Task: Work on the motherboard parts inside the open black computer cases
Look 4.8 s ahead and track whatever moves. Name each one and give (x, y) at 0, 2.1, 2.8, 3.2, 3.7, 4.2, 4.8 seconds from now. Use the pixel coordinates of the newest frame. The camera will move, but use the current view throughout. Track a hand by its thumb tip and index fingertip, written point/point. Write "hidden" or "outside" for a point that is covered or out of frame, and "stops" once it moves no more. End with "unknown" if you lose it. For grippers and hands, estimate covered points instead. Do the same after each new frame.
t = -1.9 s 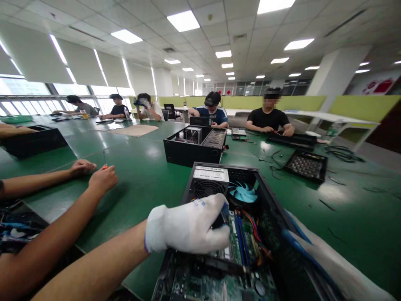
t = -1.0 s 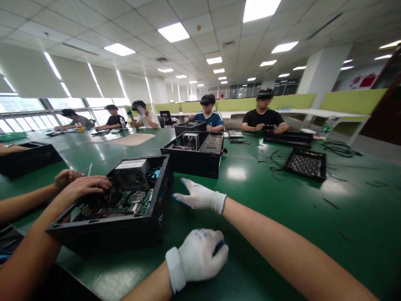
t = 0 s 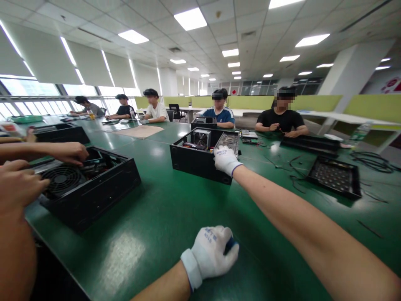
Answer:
black computer case with blue motherboard: (204, 154) outside outside outside outside outside outside
small CPU cooler with silver heatsink: hidden (243, 245) (232, 230) (254, 206) (250, 199) stops
left hand: (236, 246)/(229, 244) outside outside outside outside outside/(251, 289) (239, 237)/(238, 222)

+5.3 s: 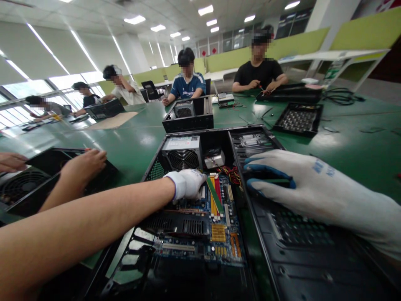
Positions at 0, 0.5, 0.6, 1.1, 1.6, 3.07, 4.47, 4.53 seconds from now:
black computer case with blue motherboard: (219, 217) (217, 217) (217, 217) (217, 218) (215, 221) (91, 186) (57, 182) (57, 182)
black computer case with dark motherboard: (189, 115) (189, 115) (189, 115) (189, 115) (189, 115) (189, 115) (189, 147) (189, 153)
right hand: (252, 183)/(244, 169) (252, 184)/(246, 172) (252, 184)/(245, 171) (252, 186)/(245, 170) (250, 184)/(243, 170) (142, 157)/(149, 151) (193, 155)/(207, 152) (196, 163)/(212, 160)

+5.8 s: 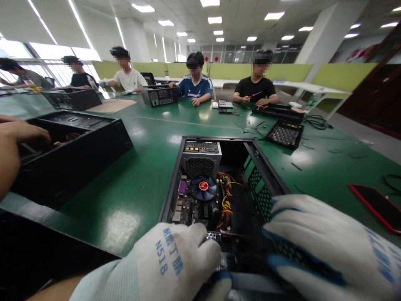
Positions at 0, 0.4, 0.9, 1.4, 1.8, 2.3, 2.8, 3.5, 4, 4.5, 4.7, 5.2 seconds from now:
black computer case with dark motherboard: (226, 213) (226, 219) (222, 214) (222, 215) (218, 214) (223, 216) (231, 218) (233, 218) (242, 216) (245, 215) stops
round CPU cooler with red logo: (204, 187) (204, 187) (204, 187) (201, 187) (210, 181) (231, 173) (231, 172) (235, 171) stops
left hand: (220, 271)/(207, 272) (222, 270)/(206, 275) (223, 271)/(209, 273) (218, 269)/(207, 261) (222, 271)/(208, 265) (219, 270)/(207, 267) (222, 267)/(208, 272) (213, 198)/(214, 191) (202, 198)/(206, 188) (203, 199)/(206, 186) (204, 199)/(206, 190) (202, 195)/(206, 187)
right hand: (265, 247)/(255, 228) (234, 226)/(227, 213) (250, 227)/(244, 221) (213, 199)/(215, 198) (223, 203)/(221, 202) (237, 178)/(235, 177) (229, 174)/(235, 172) (245, 169)/(243, 165) (247, 171)/(244, 165) (248, 173)/(243, 169) stops

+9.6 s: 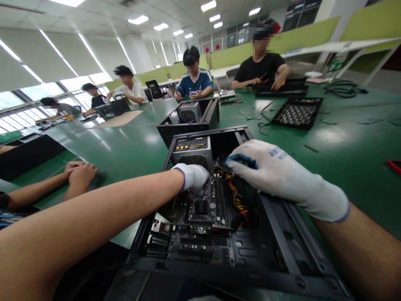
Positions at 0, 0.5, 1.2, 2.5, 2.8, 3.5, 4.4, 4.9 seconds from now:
black computer case with dark motherboard: (216, 210) (201, 207) (203, 212) (161, 211) (119, 199) (61, 170) stops
black computer case with red graphics card: (189, 120) (189, 120) (189, 120) (189, 120) (189, 120) (189, 128) (197, 162) (208, 197)
left hand: (199, 192)/(206, 184) (198, 199)/(204, 189) (199, 192)/(202, 184) (184, 240)/(175, 243) (134, 296)/(133, 283) (210, 196)/(207, 199) (173, 186)/(173, 190) (175, 235)/(172, 246)
right hand: (228, 164)/(230, 163) (228, 163)/(229, 165) (228, 164)/(229, 164) (236, 176)/(240, 149) (165, 180)/(184, 154) (187, 135)/(192, 124) (199, 192)/(213, 188) (256, 265)/(241, 241)

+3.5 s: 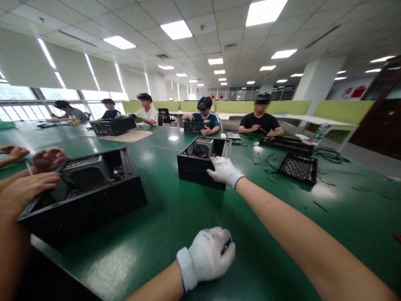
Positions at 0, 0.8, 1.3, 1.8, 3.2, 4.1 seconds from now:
black computer case with red graphics card: (204, 161) (224, 203) (243, 250) (244, 262) (248, 270) (247, 272)
round CPU cooler with blue blades: hidden (211, 189) (211, 189) (211, 189) (246, 218) (247, 212)
left hand: (232, 245)/(226, 248) (211, 230)/(208, 235) outside outside outside outside
right hand: (207, 169)/(211, 159) (237, 243)/(250, 240) outside unknown

